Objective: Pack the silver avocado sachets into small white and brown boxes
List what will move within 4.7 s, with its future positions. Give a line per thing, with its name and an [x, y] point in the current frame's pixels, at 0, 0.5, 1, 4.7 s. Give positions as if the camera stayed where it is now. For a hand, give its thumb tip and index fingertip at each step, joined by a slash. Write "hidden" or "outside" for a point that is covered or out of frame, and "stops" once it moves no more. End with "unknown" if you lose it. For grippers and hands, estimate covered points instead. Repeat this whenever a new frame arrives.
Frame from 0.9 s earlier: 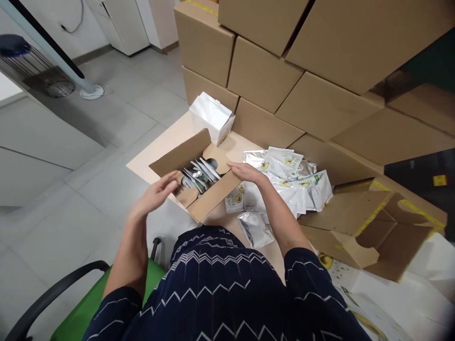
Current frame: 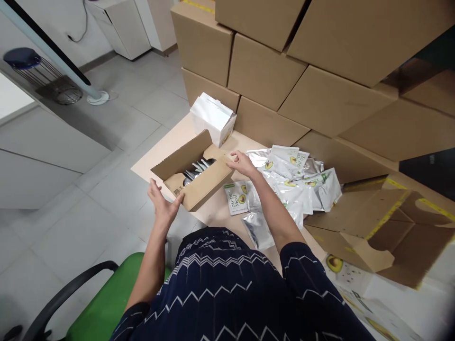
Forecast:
brown cardboard box full of sachets: [195, 174] [198, 176] [196, 173] [211, 146]
brown cardboard box with yellow tape: [402, 237] [402, 237] [402, 237] [212, 203]
left hand: [183, 193]/[151, 177] [187, 202]/[184, 192] [187, 201]/[178, 178] [169, 215]/[148, 198]
right hand: [227, 164]/[230, 155] [228, 164]/[224, 149] [225, 165]/[218, 153] [265, 198]/[265, 188]

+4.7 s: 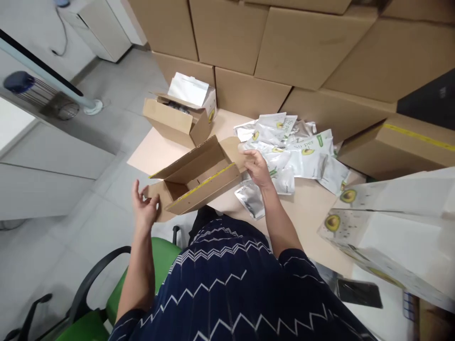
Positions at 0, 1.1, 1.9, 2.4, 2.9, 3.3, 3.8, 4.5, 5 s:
brown cardboard box with yellow tape: [198, 178] [189, 169] [196, 179] [205, 176] [212, 177] [218, 178] [213, 175] stops
silver avocado sachet: hidden [247, 166] [247, 166] [260, 166] [257, 164] [235, 151] [221, 201] [223, 210] [224, 203]
left hand: [159, 193]/[137, 181] [183, 217]/[186, 205] [221, 214]/[217, 211] [228, 213]/[232, 198] unknown
right hand: [244, 163]/[245, 154] [184, 197]/[193, 191] [223, 186]/[222, 179] [255, 176]/[264, 170] [259, 174]/[259, 175] [265, 165]/[258, 159] [208, 196]/[204, 198] [218, 209]/[219, 208] [264, 173]/[265, 179]

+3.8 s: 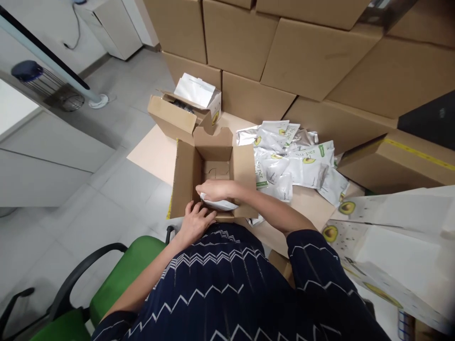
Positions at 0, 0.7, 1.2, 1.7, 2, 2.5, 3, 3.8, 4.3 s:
silver avocado sachet: [219, 202] [220, 212] [222, 205] [221, 206] [222, 208] [220, 210] stops
silver avocado sachet: [264, 171] [264, 171] [263, 179] [265, 169] [267, 162] [209, 160] [213, 180] [221, 204] [218, 202]
left hand: [213, 218]/[215, 213] [214, 217]/[210, 207] [213, 215]/[214, 208] [214, 215]/[214, 210] [214, 216]/[216, 211] [215, 216]/[217, 212] [212, 217]/[230, 211] [215, 215]/[215, 203] [212, 214]/[212, 210]
right hand: [206, 197]/[202, 199] [215, 211]/[216, 210] [264, 178]/[264, 183] unknown

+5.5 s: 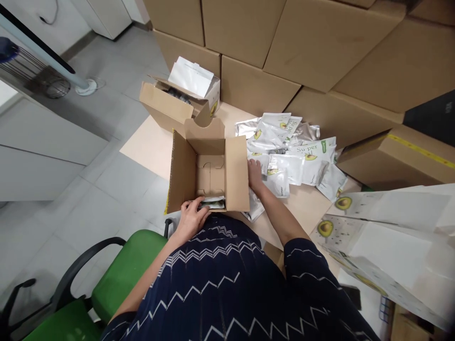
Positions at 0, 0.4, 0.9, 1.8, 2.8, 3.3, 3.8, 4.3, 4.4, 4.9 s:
silver avocado sachet: [259, 164] [299, 123] [200, 181] [212, 196] stops
silver avocado sachet: [277, 183] [277, 183] [277, 183] [277, 183] [292, 154] [203, 189] [209, 189] stops
silver foil sachet: [255, 208] [255, 208] [255, 208] [255, 208] [255, 208] [255, 208] [255, 208] [248, 208] [247, 208] [261, 199]
right hand: [247, 166]/[244, 162] [311, 129]/[307, 119] [204, 177]/[205, 176] [215, 186]/[212, 190] [302, 168]/[295, 170] [208, 189]/[207, 193] unknown

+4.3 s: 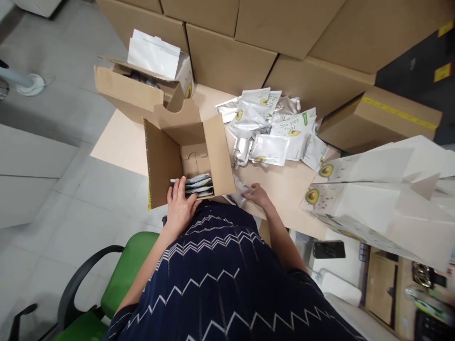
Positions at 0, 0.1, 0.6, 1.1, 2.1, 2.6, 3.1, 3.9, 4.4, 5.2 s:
silver foil sachet: [240, 192] [239, 192] [251, 180] [196, 143] [197, 178] [199, 178] [194, 175] [198, 176] [200, 176] hidden
silver avocado sachet: hidden hidden hidden hidden hidden hidden [223, 154] [260, 108] [185, 156] [195, 173]
right hand: [245, 194]/[253, 191] [245, 195]/[252, 194] [265, 176]/[264, 175] [224, 128]/[211, 133] [178, 173]/[182, 176] [210, 129]/[204, 131] [225, 165]/[219, 157] [280, 118]/[271, 117] [204, 146]/[200, 153] [199, 176]/[198, 175]

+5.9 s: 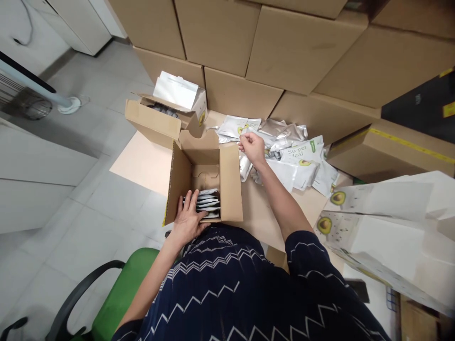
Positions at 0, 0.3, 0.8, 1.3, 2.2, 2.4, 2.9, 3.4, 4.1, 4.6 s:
silver avocado sachet: hidden [243, 135] [230, 134] [237, 116] [210, 193] [208, 190] [206, 186] [206, 185] [209, 188] [210, 189]
silver foil sachet: hidden hidden hidden hidden [215, 134] [215, 134] [214, 133] [222, 128] [249, 114] [198, 177]
left hand: [208, 222]/[207, 214] [207, 223]/[207, 215] [207, 224]/[206, 218] [209, 222]/[207, 216] [202, 201]/[198, 185] [205, 200]/[203, 189] [205, 202]/[205, 191] [205, 203]/[205, 193] [207, 200]/[205, 192] [207, 199]/[203, 191]
right hand: [240, 135]/[236, 139] [232, 135]/[231, 129] [232, 133]/[230, 129] [258, 130]/[248, 127] [206, 192]/[207, 192] [205, 184]/[208, 189] [212, 141]/[213, 132] unknown

